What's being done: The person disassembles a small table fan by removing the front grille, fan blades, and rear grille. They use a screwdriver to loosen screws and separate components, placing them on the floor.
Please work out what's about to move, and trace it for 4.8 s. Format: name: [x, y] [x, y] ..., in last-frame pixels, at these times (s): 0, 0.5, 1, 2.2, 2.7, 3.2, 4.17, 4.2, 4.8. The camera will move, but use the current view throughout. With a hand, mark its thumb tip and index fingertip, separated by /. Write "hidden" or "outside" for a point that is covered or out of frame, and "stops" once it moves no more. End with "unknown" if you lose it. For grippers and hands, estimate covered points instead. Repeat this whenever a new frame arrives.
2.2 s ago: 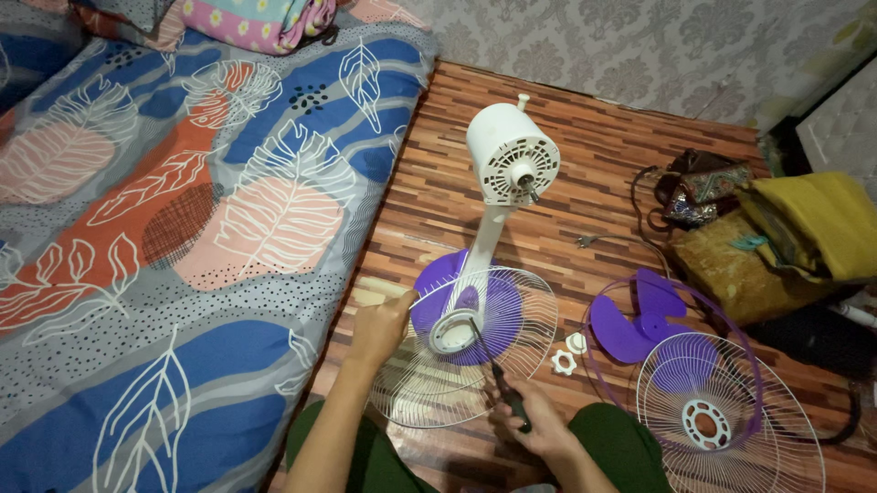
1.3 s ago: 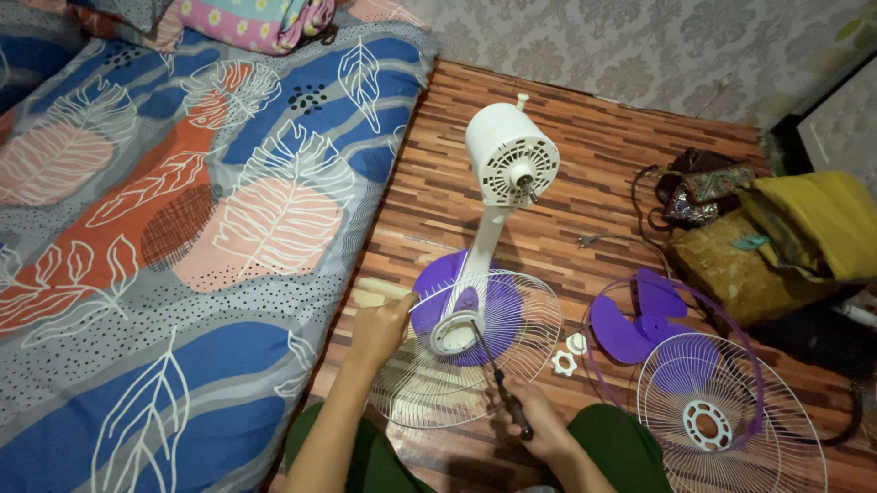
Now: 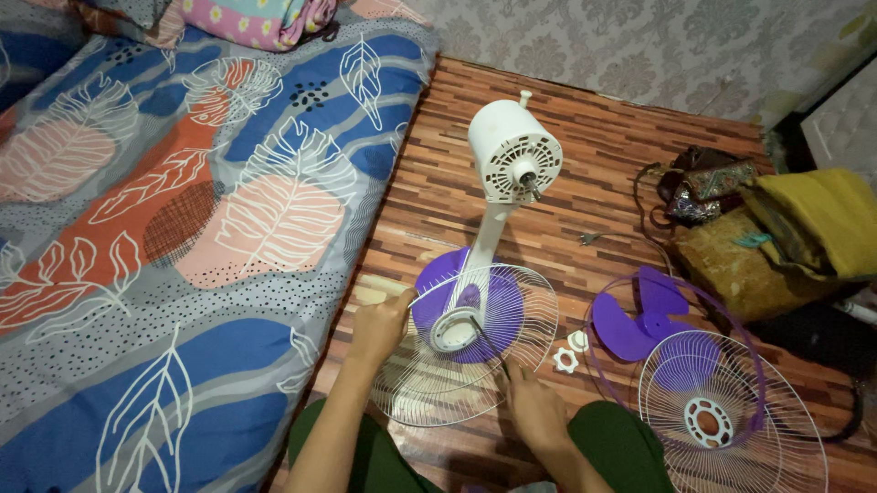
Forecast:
white wire fan grille with solid center cap: [458, 333] [439, 331] [415, 330] [423, 342] [420, 340] [424, 342] stops
black-handled screwdriver: [502, 367] [487, 361] [460, 341] [469, 364] [460, 362] [468, 376] stops
left hand: [407, 304]/[415, 290] [377, 315]/[380, 301] [358, 317]/[357, 301] [372, 299]/[377, 288] [369, 296]/[375, 286] [376, 296]/[381, 287] stops
right hand: [506, 383]/[513, 366] [500, 361]/[492, 368] [465, 346]/[466, 346] [484, 362]/[474, 364] [467, 382]/[468, 365] [477, 376]/[470, 374] [475, 382]/[472, 375] [474, 382]/[471, 374] [478, 386]/[468, 384]

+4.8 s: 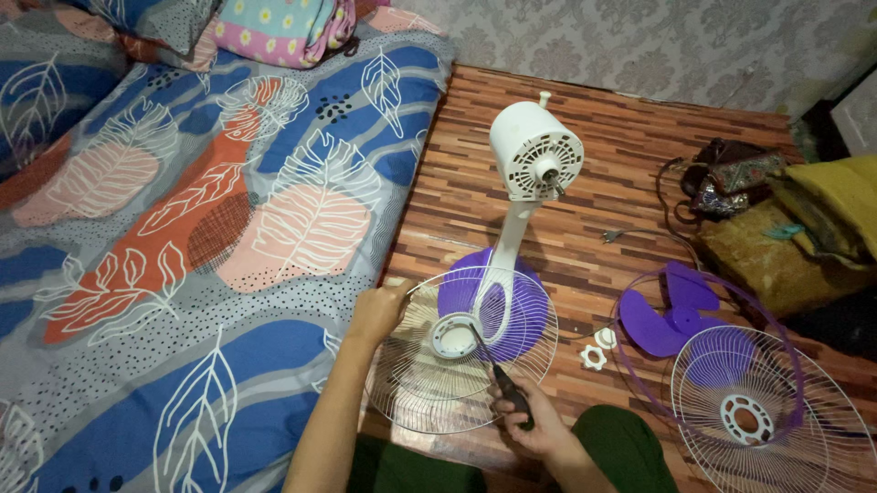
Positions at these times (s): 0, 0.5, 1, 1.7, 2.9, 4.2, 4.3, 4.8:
white wire fan grille with solid center cap: [456, 338] [453, 338] [453, 339] [433, 320] [428, 322] stops
black-handled screwdriver: [497, 373] [498, 368] [496, 372] [480, 345] [472, 315] stops
left hand: [406, 296]/[411, 288] [405, 295]/[409, 287] [405, 294]/[408, 287] [382, 280]/[387, 270] [382, 274]/[387, 259] stops
right hand: [508, 382]/[499, 380] [504, 383]/[508, 374] [508, 379]/[501, 377] [493, 353]/[482, 344] [464, 323]/[472, 310] [465, 319]/[469, 304] [467, 321]/[466, 305] [468, 307]/[475, 297]

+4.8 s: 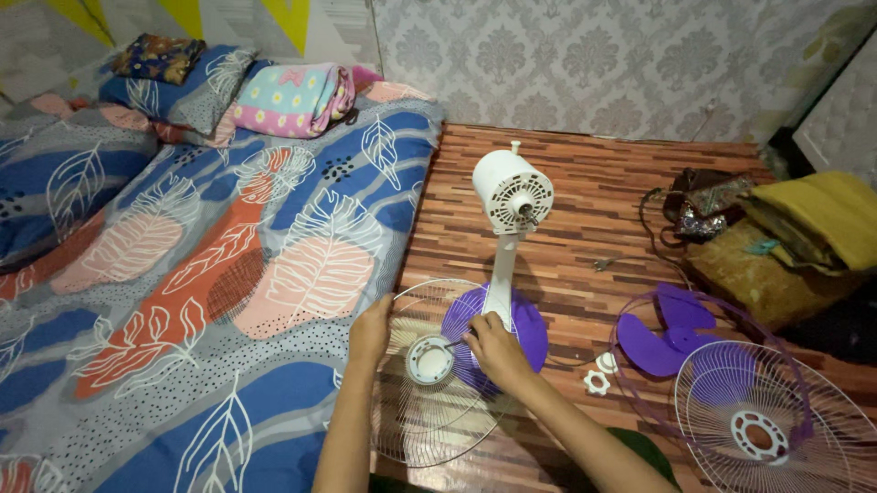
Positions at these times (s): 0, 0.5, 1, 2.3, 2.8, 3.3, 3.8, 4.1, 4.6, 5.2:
white wire fan grille with solid center cap: [430, 362] [431, 362] [430, 363] [425, 365] [421, 366] [402, 367] [414, 360] [397, 348] [392, 348] [394, 339]
black-handled screwdriver: [465, 340] [464, 341] [467, 339] [485, 421] [473, 411] [520, 395] [530, 398] [515, 381] [486, 358] [482, 331]
left hand: [384, 309]/[392, 296] [385, 311]/[393, 297] [384, 310]/[394, 296] [375, 317]/[383, 301] [368, 325]/[373, 303] [340, 336]/[346, 310] [350, 327]/[357, 303] [337, 325]/[346, 302] [335, 326]/[335, 309] [335, 305]/[335, 297]
right hand: [465, 337]/[471, 327] [462, 338]/[471, 320] [470, 337]/[475, 320] [476, 446]/[466, 424] [486, 428]/[482, 413] [525, 401]/[520, 394] [525, 405]/[509, 392] [523, 395]/[514, 370] [488, 368]/[488, 352] [487, 335]/[485, 331]

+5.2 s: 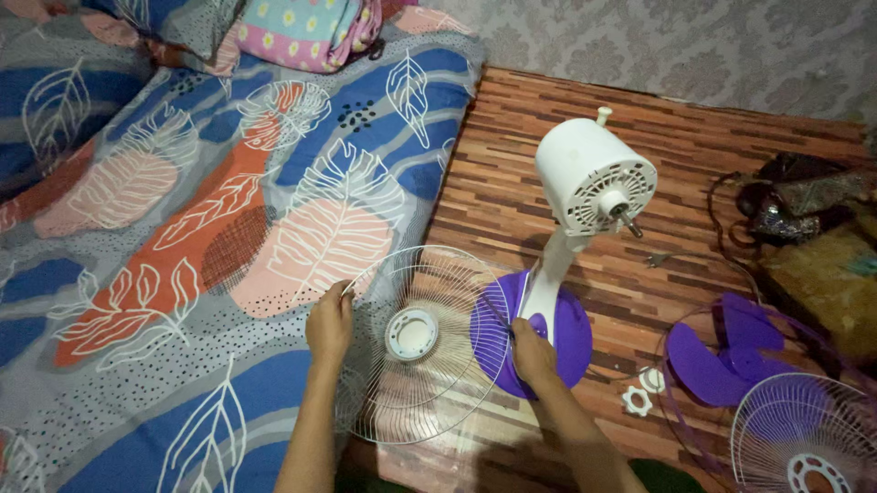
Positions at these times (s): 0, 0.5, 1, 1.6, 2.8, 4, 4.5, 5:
white wire fan grille with solid center cap: [412, 336] [415, 339] [426, 336] [421, 329] [426, 336] stops
black-handled screwdriver: [510, 329] [522, 335] [523, 336] [529, 296] [463, 396] stops
left hand: [348, 293]/[348, 283] [351, 296]/[354, 280] [359, 295]/[366, 275] [361, 291]/[368, 268] [369, 301]/[382, 278] [370, 301]/[383, 280] [370, 306]/[384, 281] [384, 300]/[396, 284]
right hand: [515, 335]/[513, 329] [532, 347]/[528, 336] [524, 352]/[530, 334] [518, 305]/[529, 283] [467, 398]/[459, 392] [470, 399]/[460, 393] [467, 400]/[460, 392] [464, 416]/[464, 396]

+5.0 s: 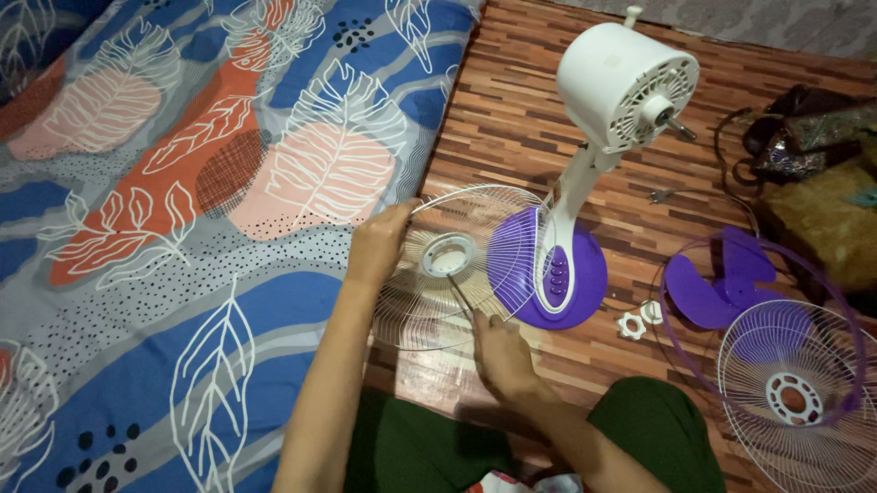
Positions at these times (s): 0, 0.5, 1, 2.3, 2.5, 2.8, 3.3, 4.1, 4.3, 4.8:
left hand: [403, 219]/[416, 202] [393, 225]/[407, 201] [399, 222]/[410, 204] [397, 223]/[408, 205] [389, 228]/[405, 203] [384, 228]/[399, 203] [382, 231]/[398, 205] [376, 234]/[388, 208] stops
right hand: [478, 337]/[477, 320] [481, 331]/[472, 327] [477, 340]/[475, 334] [468, 337]/[465, 338] [468, 341]/[470, 333] [481, 329]/[473, 337] [473, 335]/[469, 326] [480, 322]/[475, 318] [479, 327]/[478, 316] [474, 323]/[469, 316]

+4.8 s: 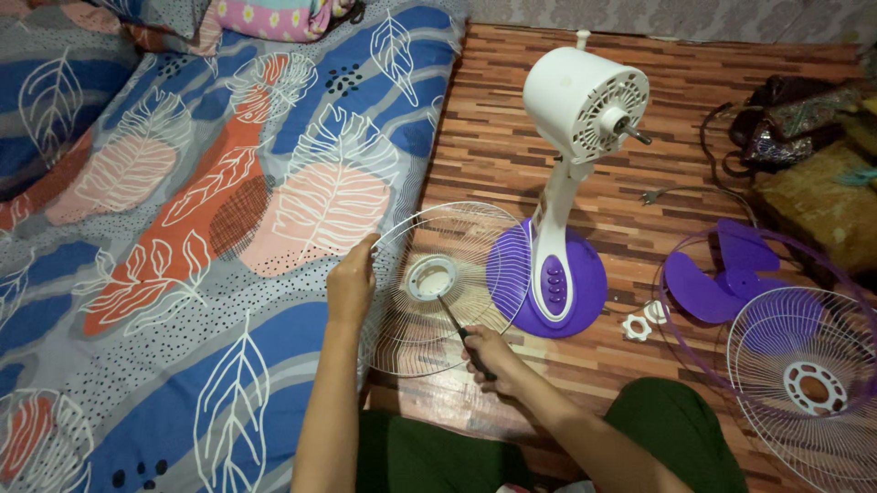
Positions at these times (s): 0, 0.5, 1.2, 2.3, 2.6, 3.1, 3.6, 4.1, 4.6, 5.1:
right hand: [470, 340]/[465, 334] [472, 344]/[474, 348] [473, 347]/[478, 343] [475, 345]/[467, 349] [472, 353]/[470, 335] [471, 347]/[467, 352] [475, 345]/[466, 368] [463, 350]/[471, 347] [468, 351]/[472, 351] [479, 338]/[474, 336]

